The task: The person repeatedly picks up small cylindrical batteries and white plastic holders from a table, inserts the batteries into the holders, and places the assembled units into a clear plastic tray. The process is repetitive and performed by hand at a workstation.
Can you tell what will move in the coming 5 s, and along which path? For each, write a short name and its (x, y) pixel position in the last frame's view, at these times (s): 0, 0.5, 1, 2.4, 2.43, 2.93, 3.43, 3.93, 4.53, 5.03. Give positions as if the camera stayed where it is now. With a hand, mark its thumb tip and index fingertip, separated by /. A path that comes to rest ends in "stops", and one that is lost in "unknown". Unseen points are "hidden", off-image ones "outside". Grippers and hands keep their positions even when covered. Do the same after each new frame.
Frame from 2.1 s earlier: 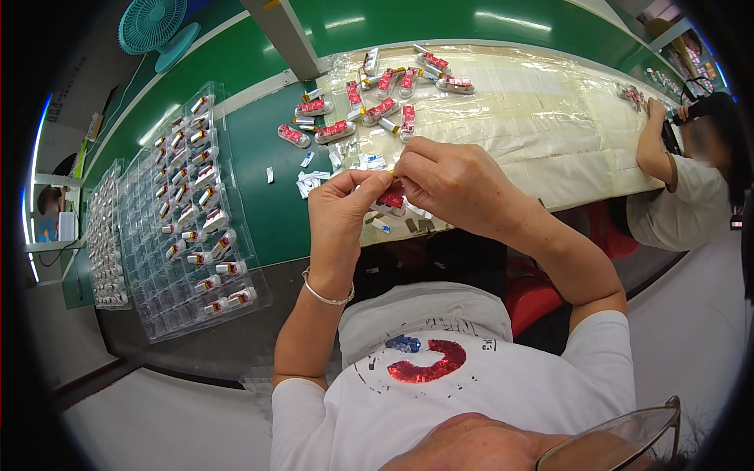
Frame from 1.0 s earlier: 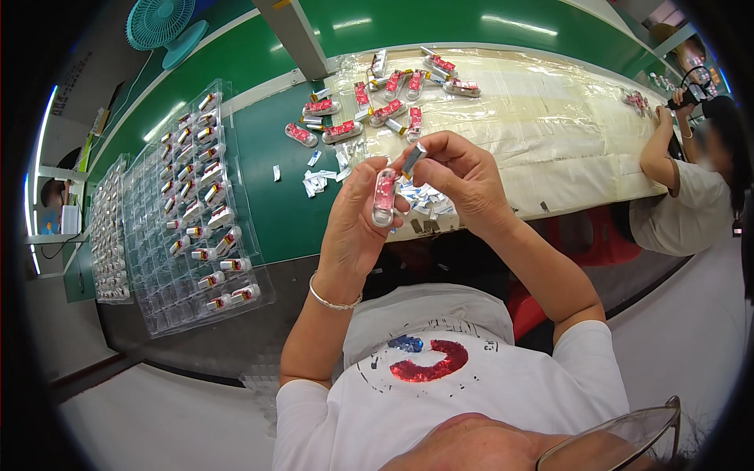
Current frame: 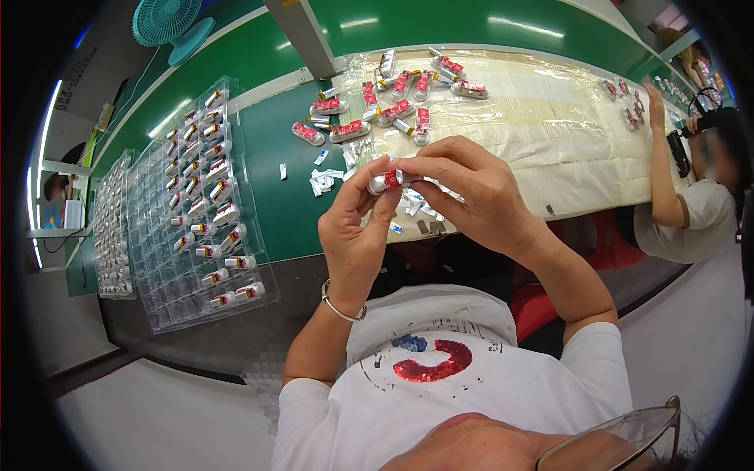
white holder with red circuit board and wired battery: (389, 181) (391, 187) (390, 191) (399, 194) (395, 192) (391, 179) (388, 192) (384, 195) (158, 269) (184, 259)
left hand: (396, 192)/(384, 160) (398, 199)/(386, 164) (399, 203)/(388, 170) (380, 206)/(376, 181) (376, 202)/(374, 179) (364, 184)/(374, 168) (391, 209)/(372, 173) (393, 208)/(386, 185) (182, 260)/(177, 251) (184, 266)/(184, 255)
right hand: (420, 186)/(407, 165) (419, 195)/(407, 174) (423, 199)/(403, 177) (403, 205)/(394, 172) (401, 202)/(392, 172) (400, 183)/(391, 168) (407, 200)/(396, 168) (399, 193)/(392, 172) (409, 166)/(397, 150) (442, 127)/(439, 114)

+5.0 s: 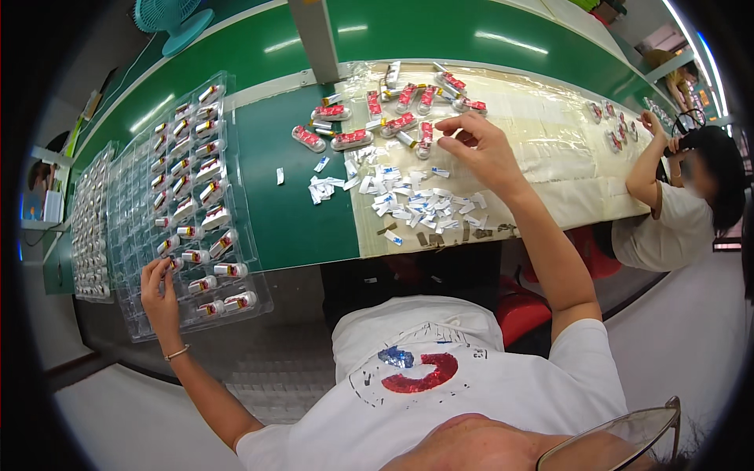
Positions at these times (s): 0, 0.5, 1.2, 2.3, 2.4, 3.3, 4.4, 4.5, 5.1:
white holder with red circuit board and wired battery: (424, 139) (426, 145) (379, 215) (393, 233) (393, 233) (391, 227) (406, 247) (401, 242) (381, 205)
left hand: (166, 272)/(166, 260) (161, 269)/(158, 254) (384, 194)/(374, 164) (388, 213)/(392, 210) (386, 212)/(391, 209) (388, 209)/(389, 203) (392, 207)/(403, 194) (388, 207)/(398, 186) (383, 217)/(373, 184)
right hand: (442, 142)/(439, 129) (435, 151)/(431, 140) (406, 193)/(399, 167) (410, 216)/(420, 211) (407, 218)/(415, 211) (402, 212)/(416, 206) (415, 206)/(405, 184) (415, 203)/(405, 183) (416, 207)/(410, 186)

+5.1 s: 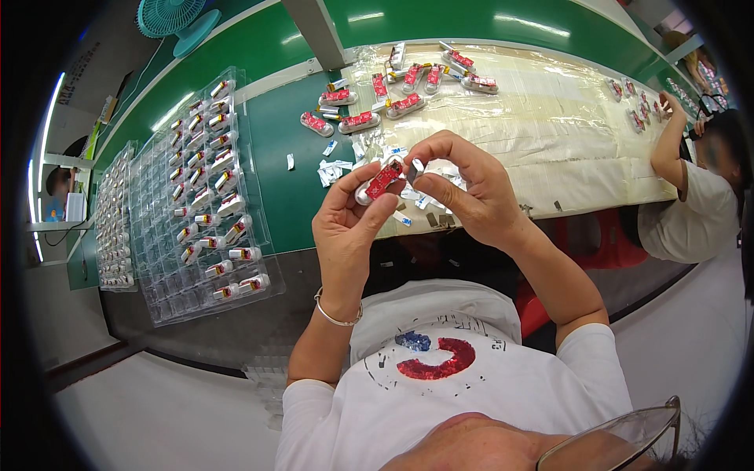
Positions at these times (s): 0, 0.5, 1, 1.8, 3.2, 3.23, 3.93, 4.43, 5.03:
white holder with red circuit board and wired battery: (381, 183) (379, 183) (378, 186) (380, 196) (403, 197) (403, 197) (379, 173) (386, 179) (393, 187)
left hand: (388, 196)/(378, 164) (389, 195)/(376, 164) (389, 196)/(369, 157) (389, 205)/(375, 167) (373, 216)/(364, 170) (373, 216)/(365, 171) (343, 182)/(353, 160) (369, 194)/(368, 166) (383, 205)/(380, 178)
right hand: (418, 184)/(413, 163) (416, 196)/(410, 170) (406, 201)/(395, 175) (406, 202)/(394, 180) (409, 212)/(400, 169) (409, 211)/(400, 169) (397, 169)/(383, 155) (394, 186)/(386, 161) (399, 194)/(389, 165)

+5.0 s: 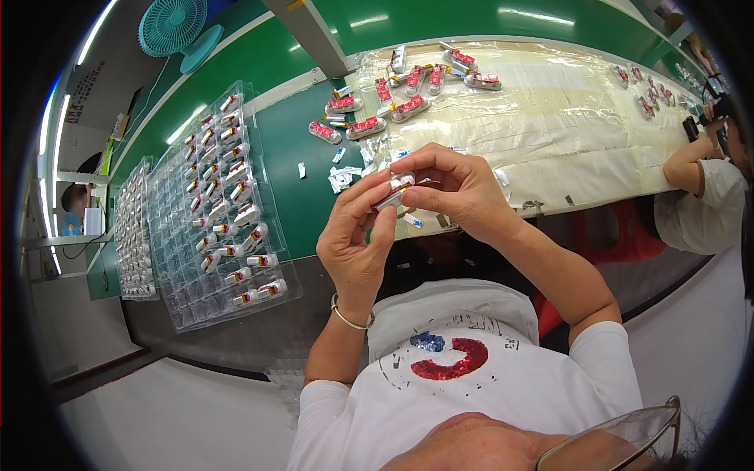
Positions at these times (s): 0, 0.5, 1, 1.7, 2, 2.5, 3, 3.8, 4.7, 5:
white holder with red circuit board and wired battery: (392, 192) (351, 193) (205, 277) (214, 283) stops
white holder with red circuit board and wired battery: (410, 108) (410, 108) (410, 108) (425, 154) (424, 160) (401, 167) (399, 206) (400, 207) (389, 211) (400, 197)
left hand: (391, 209)/(386, 182) (343, 207)/(337, 186) (209, 286)/(202, 276) (213, 276)/(210, 262) (362, 198)/(362, 181) (412, 160)/(418, 147) (398, 173)/(410, 169) (400, 173)/(410, 171) (386, 176)/(401, 169) (393, 172)/(409, 155)
right hand: (405, 197)/(394, 169) (398, 174)/(390, 149) (426, 140)/(420, 118) (435, 124)/(422, 119) (435, 136)/(417, 136) (430, 163)/(418, 148) (422, 172)/(417, 160) (425, 174)/(428, 167) (445, 156)/(431, 142) (429, 159)/(414, 147)

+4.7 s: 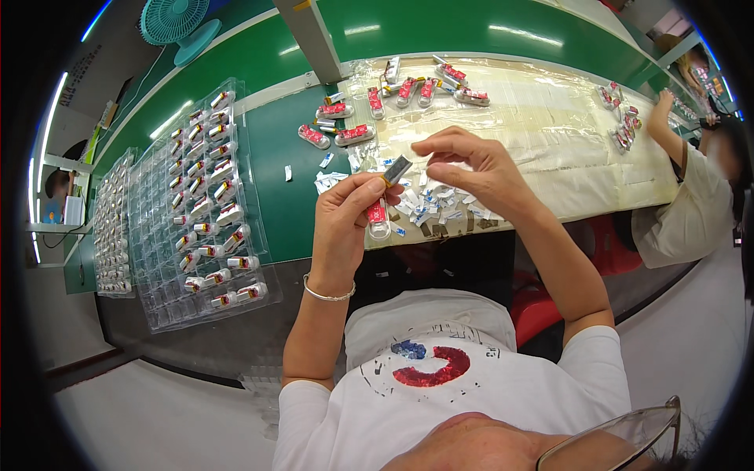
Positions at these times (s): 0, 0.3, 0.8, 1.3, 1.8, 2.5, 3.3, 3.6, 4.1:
white holder with red circuit board and wired battery: (377, 217) (389, 203) (377, 181) (379, 177) (373, 184) (377, 187) (377, 199) (399, 197) (409, 203)
left hand: (374, 182)/(389, 177) (381, 178)/(398, 163) (387, 191)/(370, 162) (387, 190)/(366, 155) (384, 195)/(367, 160) (385, 199)/(367, 162) (385, 208)/(370, 181) (385, 218)/(366, 194) (383, 225)/(369, 206)
right hand: (433, 166)/(420, 152) (419, 167)/(404, 155) (420, 166)/(404, 159) (412, 186)/(397, 157) (406, 195)/(386, 167) (418, 203)/(390, 171) (407, 210)/(385, 183) (406, 217)/(399, 170) (408, 221)/(400, 181)

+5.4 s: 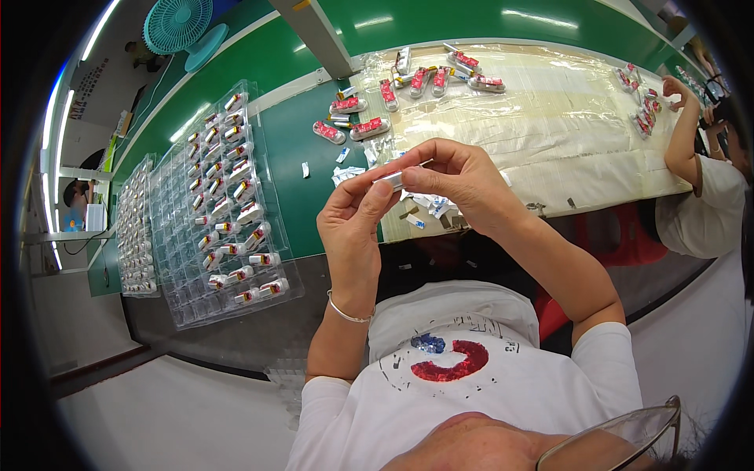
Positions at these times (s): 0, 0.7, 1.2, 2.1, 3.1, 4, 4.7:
white holder with red circuit board and wired battery: (390, 180) (279, 249) (223, 307) stops
white holder with red circuit board and wired battery: (487, 84) (487, 84) (487, 84) (487, 103) (414, 209) stops
left hand: (378, 185)/(380, 171) (310, 244)/(297, 225) (224, 311)/(217, 301) (373, 209)/(378, 202) (401, 183)/(410, 180) (398, 181)/(403, 185) (403, 181)/(406, 186)
right hand: (407, 175)/(399, 166) (383, 195)/(374, 178) (446, 116)/(434, 111) (480, 109)/(479, 99) (425, 168)/(418, 166) (429, 186)/(433, 180) (429, 183)/(434, 179)

